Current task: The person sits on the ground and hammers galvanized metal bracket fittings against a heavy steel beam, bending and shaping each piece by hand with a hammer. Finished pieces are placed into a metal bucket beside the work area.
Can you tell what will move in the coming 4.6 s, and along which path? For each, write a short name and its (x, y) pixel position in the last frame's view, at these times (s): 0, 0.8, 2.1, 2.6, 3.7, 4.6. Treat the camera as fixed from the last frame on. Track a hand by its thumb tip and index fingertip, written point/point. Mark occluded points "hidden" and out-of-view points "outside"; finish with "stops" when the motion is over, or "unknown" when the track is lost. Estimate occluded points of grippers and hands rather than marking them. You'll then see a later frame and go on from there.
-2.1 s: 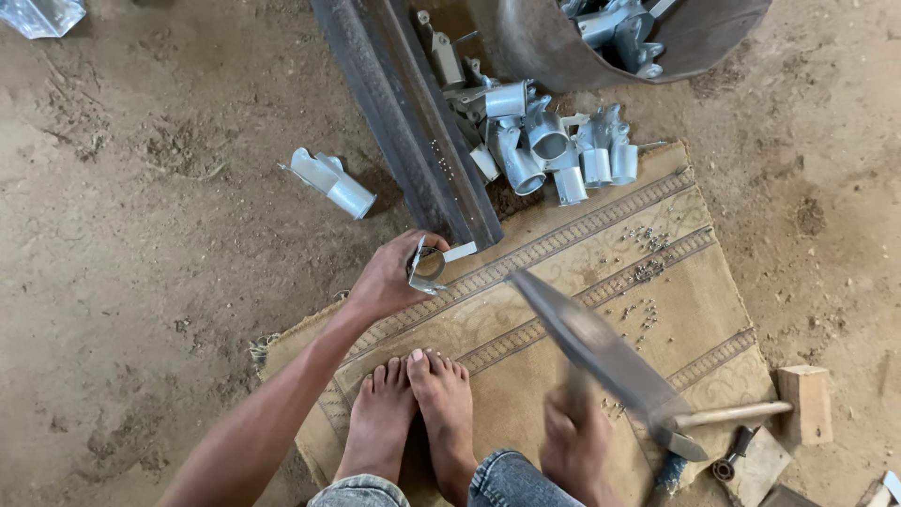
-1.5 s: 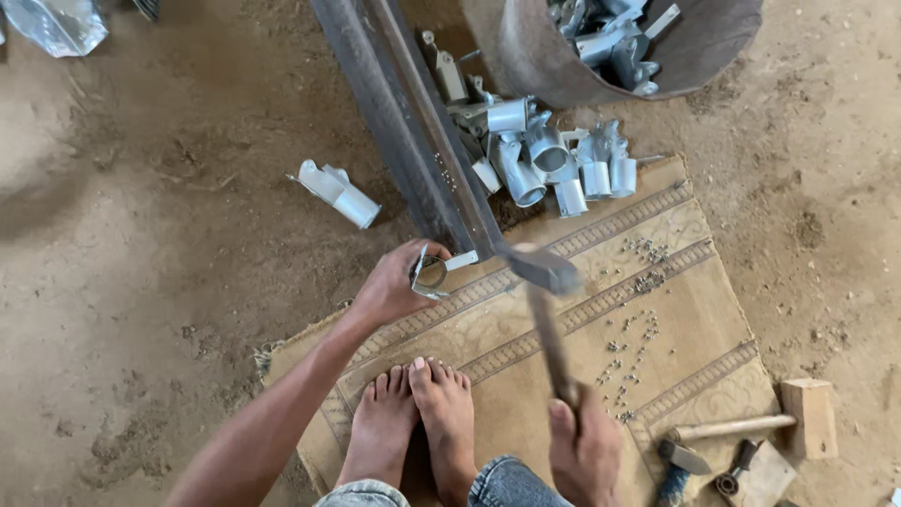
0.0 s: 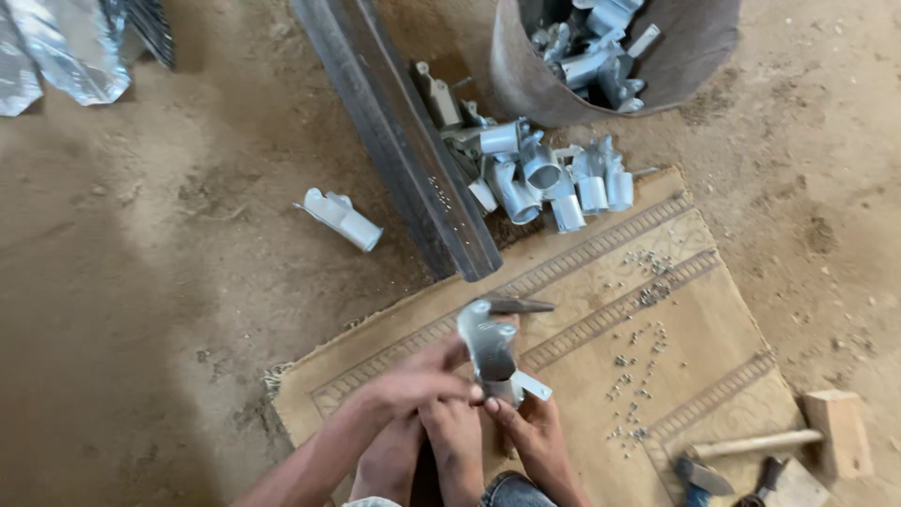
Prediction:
wooden-handled cross-peen hammer: (507, 338) (507, 338) (507, 338) (507, 338) (507, 338) (532, 349)
galvanized tubular bracket fitting: (493, 356) (457, 348) (424, 323) (410, 327) (461, 358) (461, 308)
small metal rivet: hidden hidden (639, 378) (469, 279) (469, 278) hidden
left hand: (475, 387)/(506, 331) (420, 283)/(444, 301) (426, 310)/(418, 282) (427, 326)/(395, 275) (464, 352)/(459, 323) (464, 300)/(454, 267)
right hand: (491, 404)/(492, 377) (444, 392)/(470, 363) (643, 375)/(642, 373) (475, 289)/(472, 278) (487, 293)/(469, 329) (548, 402)/(558, 404)

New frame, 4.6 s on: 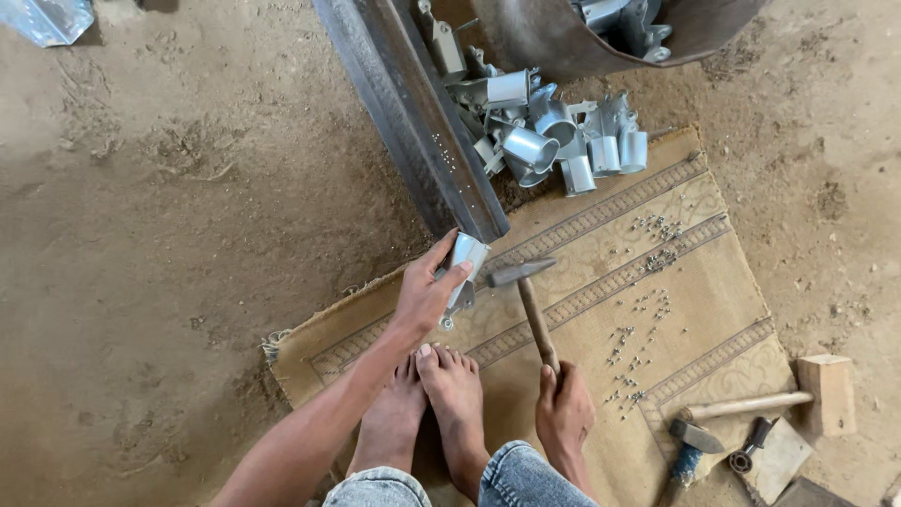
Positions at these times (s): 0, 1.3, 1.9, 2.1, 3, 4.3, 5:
wooden-handled cross-peen hammer: (535, 315) (544, 289) (562, 326) (565, 302) (572, 335) (605, 367) (575, 315)
right hand: (549, 367)/(558, 368) (568, 382)/(575, 378) (559, 391)/(572, 377) (562, 365)/(582, 366) (540, 389)/(543, 386) (571, 371)/(572, 383) (565, 381)/(574, 371)

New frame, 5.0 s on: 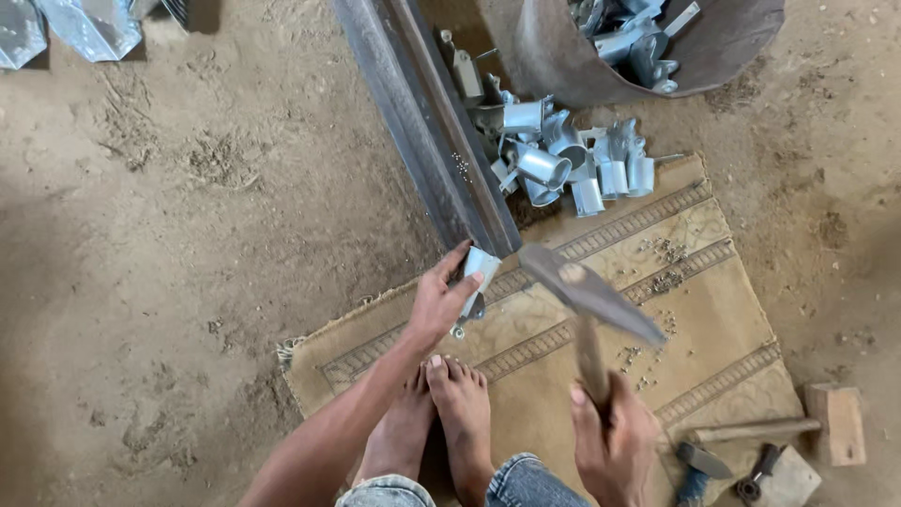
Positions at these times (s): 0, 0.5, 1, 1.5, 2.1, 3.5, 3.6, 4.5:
wooden-handled cross-peen hammer: (586, 335) (547, 323) (523, 354) (540, 357) (527, 361) (527, 361) (527, 361) (563, 329)
galvanized tubular bracket fitting: (476, 283) (473, 286) (459, 299) (462, 323) (449, 394) (450, 274) stops
left hand: (482, 278)/(470, 243) (479, 276)/(470, 244) (466, 290)/(455, 253) (471, 337)/(468, 294) (460, 328)/(454, 347) (458, 298)/(462, 257) stops
right hand: (575, 401)/(583, 391) (560, 360)/(576, 349) (521, 395)/(536, 387) (473, 354)/(478, 341) (468, 383)/(471, 385) (495, 274)/(498, 267) (490, 259)/(494, 246) (556, 365)/(562, 362)

